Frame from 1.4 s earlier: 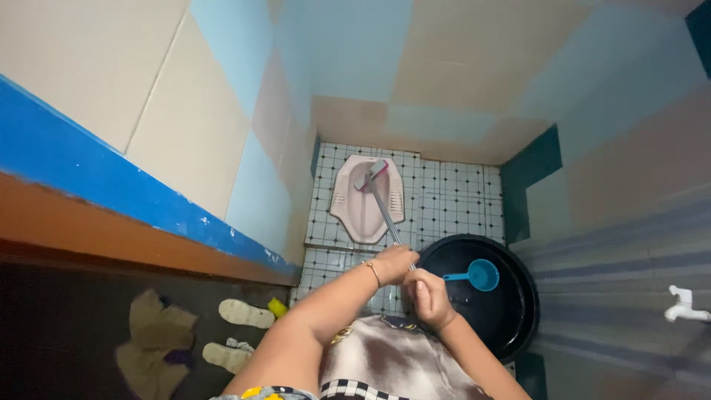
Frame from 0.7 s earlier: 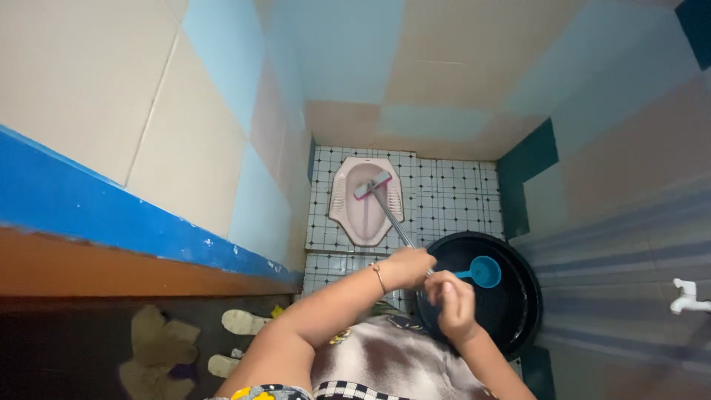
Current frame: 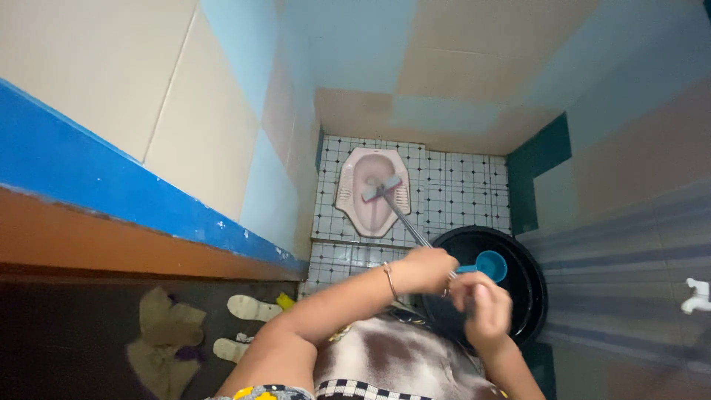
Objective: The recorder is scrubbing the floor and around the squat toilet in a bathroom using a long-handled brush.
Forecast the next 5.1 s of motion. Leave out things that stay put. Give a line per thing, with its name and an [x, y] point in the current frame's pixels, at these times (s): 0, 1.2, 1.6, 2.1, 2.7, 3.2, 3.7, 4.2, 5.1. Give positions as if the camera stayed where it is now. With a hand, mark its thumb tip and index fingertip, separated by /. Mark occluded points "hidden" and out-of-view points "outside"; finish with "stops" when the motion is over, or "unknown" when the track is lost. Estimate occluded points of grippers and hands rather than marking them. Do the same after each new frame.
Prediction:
long-handled scrub brush: [409, 226] [425, 243] [446, 291] [403, 273] [371, 194] [373, 188] [364, 187] [355, 169] [373, 195]
left hand: [451, 292]/[444, 279] [465, 298]/[466, 287] [533, 357]/[508, 351] [497, 329]/[475, 326] [423, 229]/[410, 233] [422, 233]/[420, 232] [421, 234]/[416, 231] [397, 212]/[388, 214] [427, 237]/[415, 238]
right hand: [482, 285]/[455, 286] [522, 314]/[492, 312] outside [573, 386]/[551, 382] [437, 245]/[425, 251] [462, 230]/[448, 237] [450, 221]/[440, 237] [394, 222]/[387, 230] [445, 242]/[431, 246]

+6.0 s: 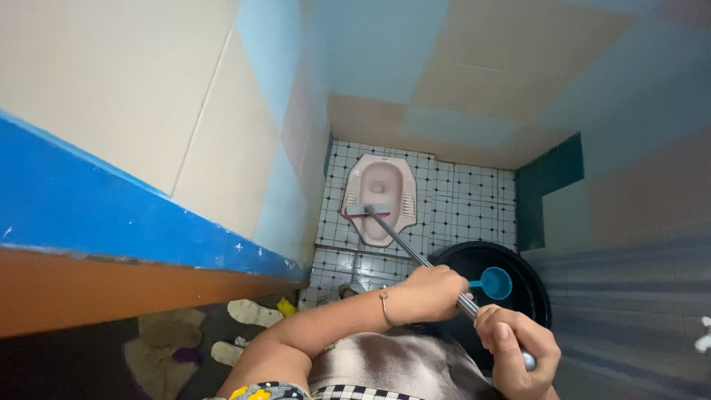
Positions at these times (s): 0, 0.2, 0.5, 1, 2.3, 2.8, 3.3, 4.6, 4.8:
long-handled scrub brush: [411, 251] [408, 240] [394, 211] [402, 236] [406, 239] [399, 222] [397, 210] [400, 211] [414, 241]
left hand: [467, 304]/[453, 301] [462, 285]/[447, 287] [436, 254]/[427, 254] [454, 289]/[445, 284] [454, 291]/[447, 285] [449, 269]/[436, 267] [439, 259]/[427, 256] [447, 256]/[436, 256] [469, 289]/[454, 287]
right hand: [503, 321]/[488, 334] [488, 307]/[476, 316] [444, 279]/[436, 285] [484, 302]/[471, 307] [496, 299]/[481, 305] [472, 284]/[459, 291] [447, 280]/[437, 281] [465, 278]/[453, 280] [502, 304]/[489, 314]

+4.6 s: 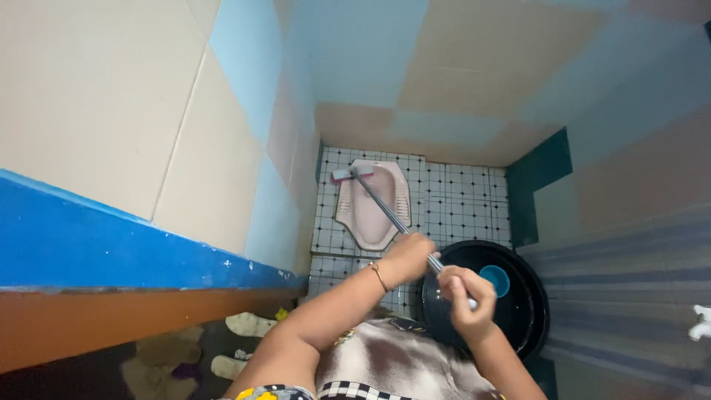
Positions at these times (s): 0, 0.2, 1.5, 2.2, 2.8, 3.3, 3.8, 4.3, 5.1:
long-handled scrub brush: [390, 214] [403, 245] [393, 250] [381, 208] [392, 247] [383, 208] [389, 239] [372, 205] [429, 212]
left hand: [439, 257]/[428, 257] [461, 290]/[446, 288] [449, 299]/[440, 293] [416, 249]/[411, 243] [444, 296]/[436, 289] [417, 245]/[411, 243] [441, 284]/[431, 281] [416, 245]/[408, 244] [470, 259]/[458, 256]
right hand: [455, 279]/[444, 282] [490, 305]/[479, 316] [482, 309]/[477, 328] [420, 265]/[414, 270] [472, 304]/[465, 320] [416, 267]/[411, 270] [462, 297]/[449, 304] [421, 261]/[413, 267] [486, 275]/[474, 280]

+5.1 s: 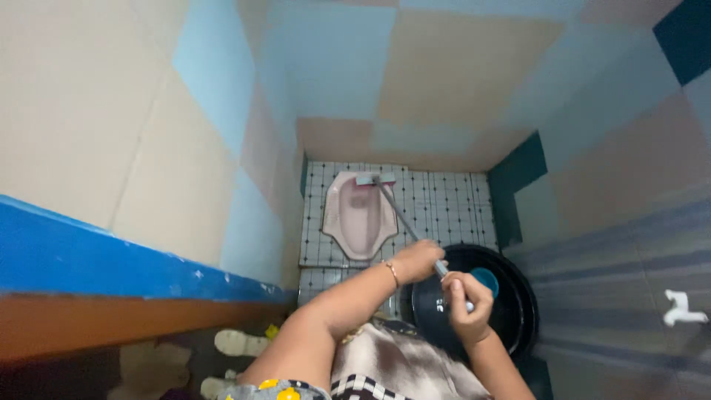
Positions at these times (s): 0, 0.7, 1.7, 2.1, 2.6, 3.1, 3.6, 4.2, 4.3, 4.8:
long-handled scrub brush: [404, 221] [464, 257] [471, 282] [449, 250] [450, 269] [424, 224] [443, 265] [424, 215] [424, 213] [455, 262]
left hand: [446, 267]/[435, 264] [502, 305]/[492, 300] [504, 332]/[498, 326] [474, 300]/[469, 292] [503, 329]/[485, 325] [446, 274]/[444, 265] [508, 330]/[492, 321] [446, 259]/[451, 254] [445, 264]/[445, 256] [505, 327]/[494, 321]
right hand: [457, 280]/[445, 285] [524, 330]/[513, 330] [549, 361]/[535, 357] [498, 318]/[488, 315] [538, 352]/[524, 339] [461, 295]/[451, 288] [560, 351]/[536, 342] [470, 282]/[459, 275] [467, 283]/[459, 279] [557, 353]/[540, 345]

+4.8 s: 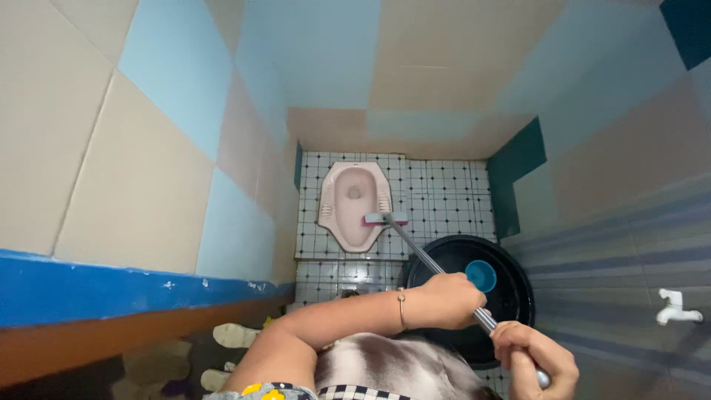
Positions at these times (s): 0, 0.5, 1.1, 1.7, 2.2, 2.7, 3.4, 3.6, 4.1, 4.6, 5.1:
long-handled scrub brush: [424, 257] [408, 219] [419, 261] [405, 212] [419, 251] [409, 224] [414, 262] [408, 253] [396, 210] [423, 263] [404, 218]
left hand: [477, 320]/[466, 314] [435, 264]/[436, 259] [465, 323]/[460, 314] [433, 261]/[428, 254] [475, 311]/[454, 303] [445, 269]/[435, 264] [466, 323]/[456, 313] [460, 308]/[446, 301] [418, 255]/[422, 248] [471, 324]/[462, 321] [429, 268]/[428, 260]
right hand: [521, 349]/[503, 342] [450, 289]/[438, 285] [510, 350]/[492, 343] [436, 289]/[429, 285] [505, 338]/[487, 334] [455, 294]/[444, 292] [508, 350]/[491, 348] [495, 332]/[478, 332] [436, 282]/[427, 279] [513, 358]/[497, 353] [440, 295]/[430, 292]

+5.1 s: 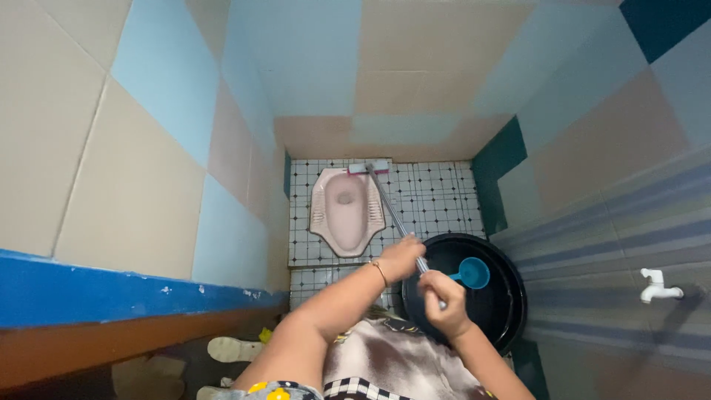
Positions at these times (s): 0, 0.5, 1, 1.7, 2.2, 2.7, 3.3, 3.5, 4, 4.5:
long-handled scrub brush: [394, 216] [412, 255] [400, 227] [360, 235] [352, 239] [376, 214] [417, 249] [404, 227] [359, 229] [359, 244]
left hand: [421, 263]/[420, 256] [469, 308]/[450, 304] [441, 271]/[429, 269] [414, 270]/[400, 271] [409, 268]/[396, 269] [418, 253]/[409, 252] [469, 295]/[451, 294] [445, 269]/[433, 266] [408, 266]/[398, 266] [418, 279]/[402, 279]
right hand: [433, 286]/[424, 284] [500, 330]/[484, 329] [451, 297]/[442, 295] [441, 293]/[428, 295] [432, 293]/[423, 296] [423, 280]/[415, 277] [494, 319]/[479, 315] [454, 292]/[443, 291] [431, 291]/[421, 290] [438, 302]/[428, 302]

